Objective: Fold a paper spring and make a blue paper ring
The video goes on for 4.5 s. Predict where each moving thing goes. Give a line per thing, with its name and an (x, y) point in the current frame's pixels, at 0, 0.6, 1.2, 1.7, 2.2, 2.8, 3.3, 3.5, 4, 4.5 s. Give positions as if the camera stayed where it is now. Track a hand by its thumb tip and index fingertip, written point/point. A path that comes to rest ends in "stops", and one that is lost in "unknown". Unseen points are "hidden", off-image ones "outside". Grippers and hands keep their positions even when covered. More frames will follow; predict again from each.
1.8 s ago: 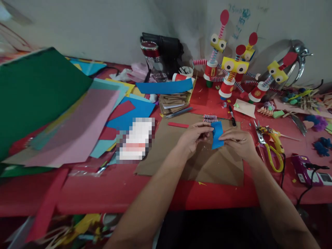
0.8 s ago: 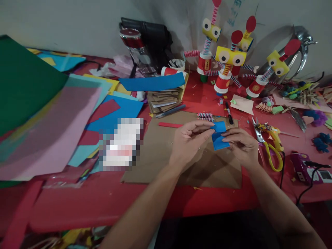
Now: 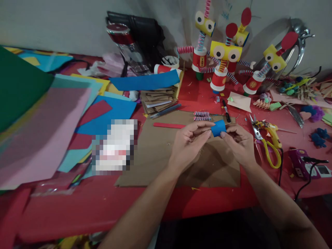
left hand: (212, 131)/(212, 125) (214, 135)/(214, 125) (217, 135)/(213, 125) (216, 140)/(217, 120) (211, 138)/(217, 126) (216, 137)/(211, 129) (215, 135)/(214, 132) (215, 135)/(213, 133) stops
right hand: (221, 134)/(224, 137) (222, 132)/(224, 135) (222, 132)/(225, 136) (220, 139)/(217, 140) (218, 141)/(214, 141) (223, 132)/(222, 132) (222, 131)/(222, 131) (222, 133)/(222, 133) (225, 134)/(229, 127) (220, 135)/(229, 127)

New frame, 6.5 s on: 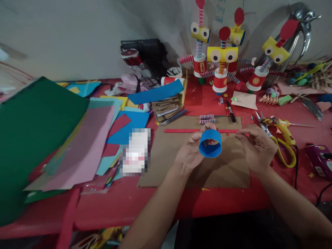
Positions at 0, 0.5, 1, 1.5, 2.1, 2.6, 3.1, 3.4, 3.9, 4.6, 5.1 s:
small blue paper piece: (210, 144) (213, 124) (219, 131) (230, 137) (215, 135) (220, 141) (218, 142) (218, 141) (220, 138) (200, 122) (200, 124)
left hand: (209, 139)/(207, 138) (211, 130)/(203, 131) (210, 136)/(213, 139) (214, 134)/(215, 131) (216, 135)/(211, 139) (224, 141)/(216, 141) (223, 144)/(216, 141) (220, 143)/(214, 140) (220, 141)/(216, 138) (201, 125)/(201, 122) (202, 127)/(199, 122)
right hand: (237, 132)/(238, 133) (248, 127)/(244, 144) (230, 134)/(229, 142) (228, 136)/(230, 141) (226, 138)/(226, 143) (229, 142)/(229, 146) (226, 142)/(229, 149) (227, 142)/(230, 149) (228, 139)/(231, 147) (232, 125)/(231, 124) (237, 99)/(233, 97)

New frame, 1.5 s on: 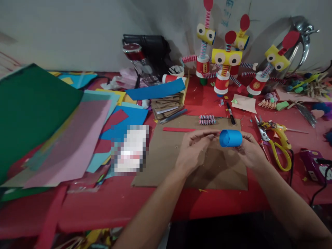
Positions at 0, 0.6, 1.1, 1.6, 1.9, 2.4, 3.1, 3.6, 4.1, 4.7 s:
small blue paper piece: (230, 138) (216, 136) (221, 142) (219, 144) (218, 142) (220, 140) (201, 123) (201, 124) (205, 128) (208, 133)
small light green tape piece: (235, 102) (235, 102) (235, 102) (235, 102) (235, 102) (235, 102) (235, 102) (232, 107) (229, 113) (220, 135)
left hand: (215, 135)/(216, 132) (217, 137)/(212, 140) (225, 143)/(217, 142) (223, 145)/(216, 142) (220, 144)/(214, 141) (221, 142)/(217, 139) (202, 126)/(202, 122) (203, 128)/(201, 122) (204, 134)/(205, 124) (207, 137)/(207, 129)
right hand: (229, 138)/(230, 143) (227, 140)/(226, 145) (229, 143)/(230, 148) (227, 144)/(229, 151) (228, 143)/(230, 150) (229, 141)/(231, 148) (233, 127)/(232, 127) (237, 103)/(234, 100) (230, 113)/(229, 112) (220, 137)/(219, 138)

